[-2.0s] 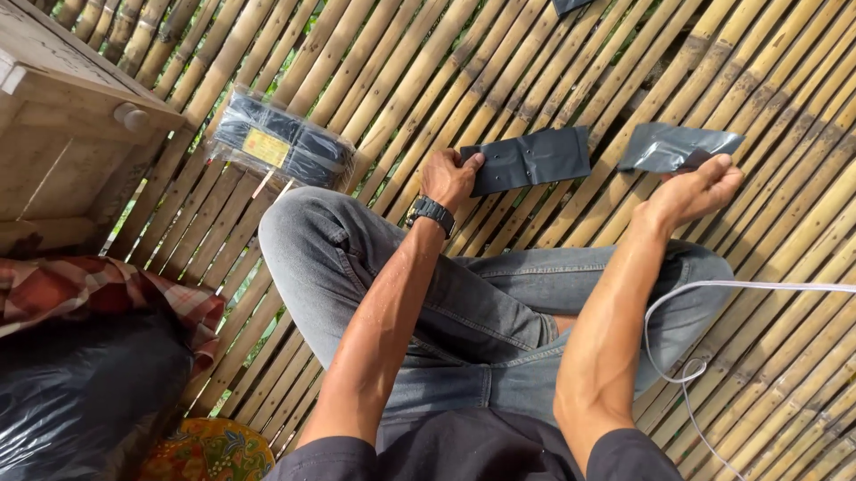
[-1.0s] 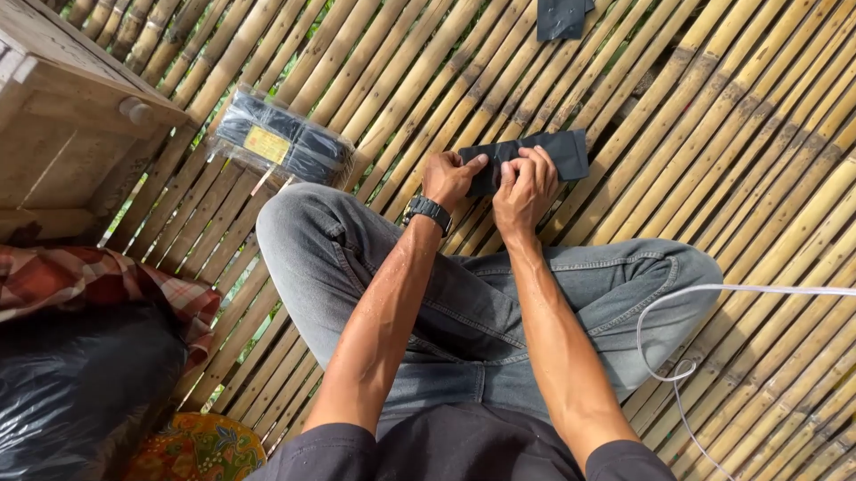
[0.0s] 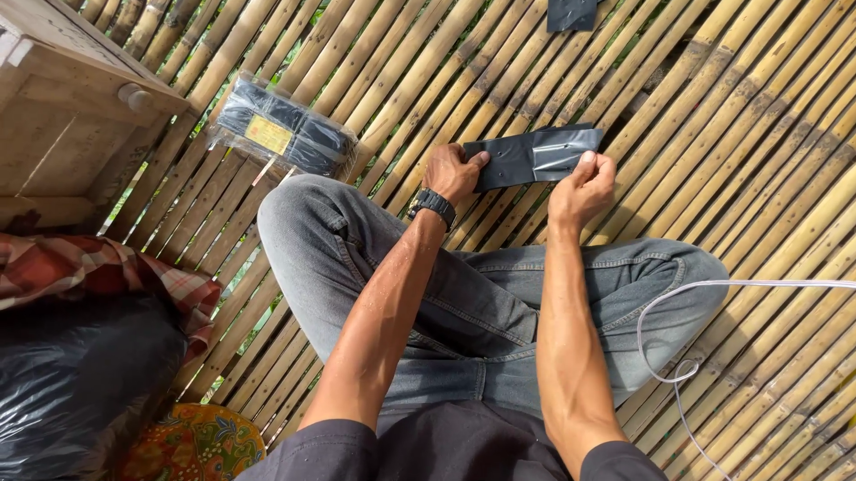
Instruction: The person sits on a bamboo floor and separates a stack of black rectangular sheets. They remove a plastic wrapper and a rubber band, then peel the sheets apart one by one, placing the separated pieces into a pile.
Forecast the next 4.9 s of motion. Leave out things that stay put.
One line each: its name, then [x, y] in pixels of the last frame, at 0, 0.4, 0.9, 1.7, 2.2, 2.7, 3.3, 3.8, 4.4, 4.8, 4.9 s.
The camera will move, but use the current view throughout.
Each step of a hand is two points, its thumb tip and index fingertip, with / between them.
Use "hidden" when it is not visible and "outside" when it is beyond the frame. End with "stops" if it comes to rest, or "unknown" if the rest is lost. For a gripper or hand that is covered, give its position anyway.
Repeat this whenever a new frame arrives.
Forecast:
black plastic sheet: [564, 150] [567, 152] [549, 155] [595, 152] [596, 86] [598, 2] stops
left hand: [484, 159]/[467, 173] [489, 161]/[472, 176] [490, 160]/[474, 174] [488, 160]/[473, 172] [501, 157]/[470, 180] [502, 154]/[460, 178] [494, 165]/[469, 179] [489, 165]/[472, 170] [488, 166]/[471, 171] [495, 163]/[472, 170] [498, 163]/[472, 168]
right hand: [587, 157]/[581, 162] [604, 146]/[586, 159] [552, 154]/[554, 146] [603, 149]/[604, 154] [636, 23]/outside [507, 161]/[526, 161] [546, 156]/[544, 161] [520, 156]/[519, 154] [523, 159]/[546, 154] [520, 160]/[537, 161] [532, 154]/[544, 145]

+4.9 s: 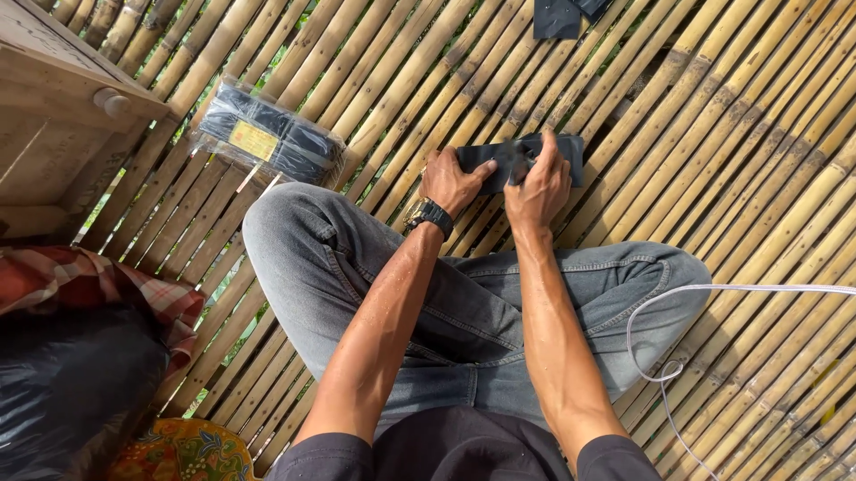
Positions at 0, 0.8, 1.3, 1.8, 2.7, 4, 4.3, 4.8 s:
black plastic sheet: [519, 159] [548, 141] [628, 115] [587, 77] outside stops
black plastic sheet: hidden hidden hidden hidden [495, 157] [530, 146] [664, 130] outside
right hand: [523, 154]/[534, 145] [542, 142]/[539, 150] [603, 102]/[621, 99] [550, 133]/[575, 132] [502, 156]/[512, 158] [543, 133]/[542, 144] [653, 119]/[646, 127] [602, 61]/[615, 56]

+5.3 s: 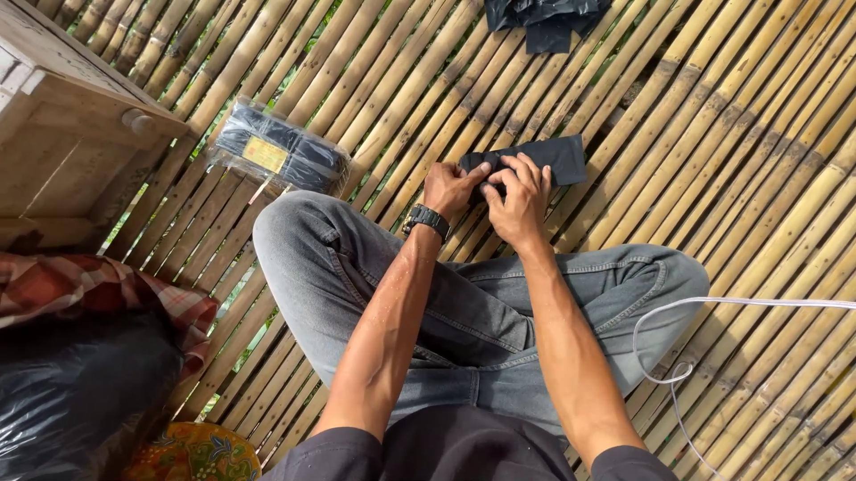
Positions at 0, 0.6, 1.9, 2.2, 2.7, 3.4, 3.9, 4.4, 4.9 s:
black plastic sheet: hidden [505, 170] [643, 129] outside [534, 60] stops
black plastic sheet: hidden hidden hidden hidden hidden hidden [506, 164] [508, 164] [691, 108]
right hand: [483, 186]/[493, 183] [520, 164]/[517, 171] [663, 130]/[680, 119] [572, 38]/outside [488, 175]/[497, 177] [480, 177]/[497, 179] [507, 164]/[509, 168] [492, 163]/[518, 161] [703, 154]/[699, 158]

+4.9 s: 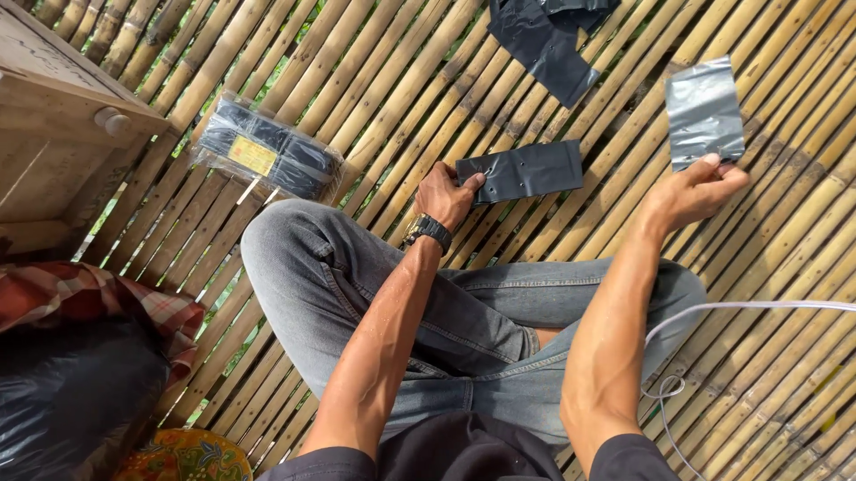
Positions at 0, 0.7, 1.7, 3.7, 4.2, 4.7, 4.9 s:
stack of black plastic sheets: [522, 172] [521, 169] [519, 166] [519, 186] [552, 174] [503, 181] [527, 183]
black plastic sheet: [704, 114] [551, 9] [551, 9] hidden hidden hidden hidden
black plastic sheet: hidden hidden hidden hidden [548, 182] [514, 194] [539, 188]
right hand: [713, 161]/[708, 165] [491, 184]/[506, 181] [511, 165]/[505, 179] [473, 216]/[482, 196] [517, 188]/[523, 184] [525, 174]/[518, 180] [545, 173]/[535, 188]

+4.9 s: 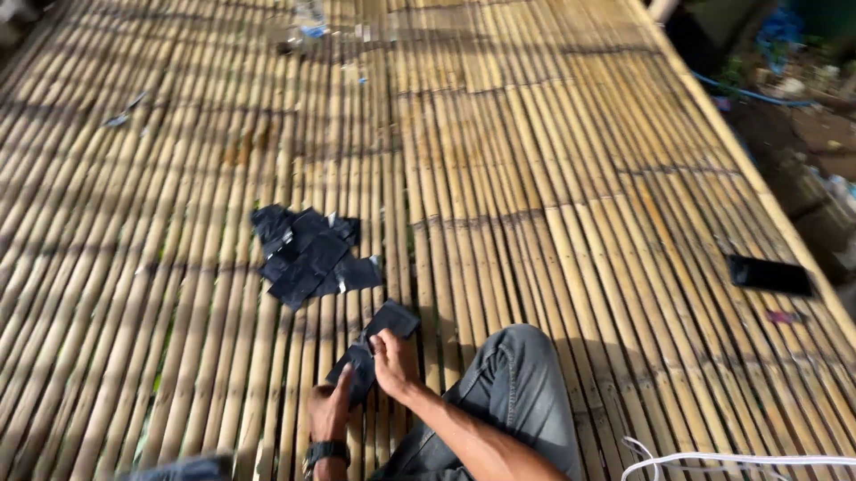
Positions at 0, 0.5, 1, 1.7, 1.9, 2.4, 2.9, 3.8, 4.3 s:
stack of black plastic sheets: [370, 350] [359, 339] [362, 332] [354, 328] [353, 330] [355, 332] [352, 334] [350, 331] [358, 333]
black plastic sheet: [362, 355] [382, 297] [205, 302] stops
black plastic sheet: hidden hidden hidden hidden hidden [351, 316] [356, 318] [291, 238] [291, 238]
left hand: [348, 367]/[345, 400] [346, 354]/[323, 373] [340, 349]/[322, 371] [313, 350]/[314, 368] [322, 352]/[313, 370] [322, 354]/[312, 371] [324, 352]/[313, 370] [330, 346]/[308, 371] [328, 343]/[317, 374]
right hand: [373, 337]/[376, 351] [445, 264]/[446, 267] [340, 238]/[321, 222] [330, 342]/[337, 319] [330, 348]/[335, 321] [346, 328]/[347, 334] [359, 342]/[348, 309] [326, 351]/[335, 323] [343, 349]/[342, 338]

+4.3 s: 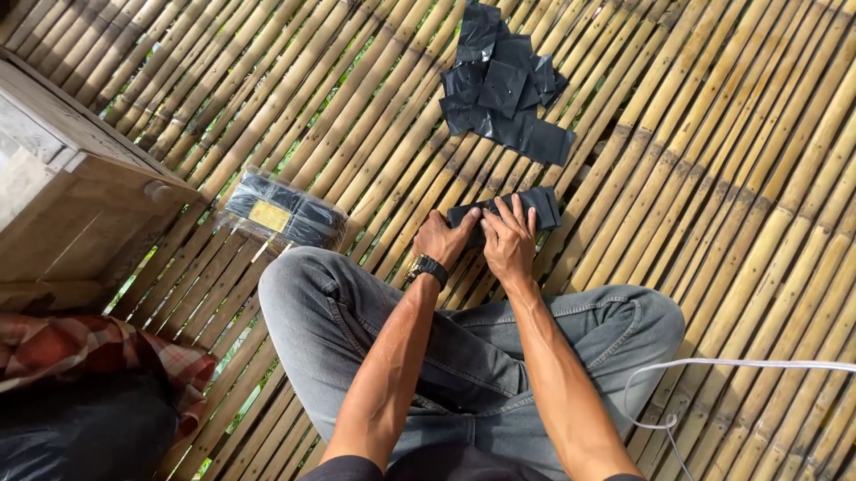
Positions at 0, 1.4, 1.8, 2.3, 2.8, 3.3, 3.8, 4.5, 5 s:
black plastic sheet: hidden hidden hidden hidden [482, 208] [529, 193] [528, 198] [540, 82] [540, 82]
right hand: [481, 221]/[484, 210] [604, 183]/[610, 197] [530, 130]/[548, 104] [479, 211]/[488, 219] [463, 215]/[484, 212] [548, 206]/[535, 213] [515, 203]/[520, 210] [474, 206]/[495, 193] [532, 196]/[524, 201]

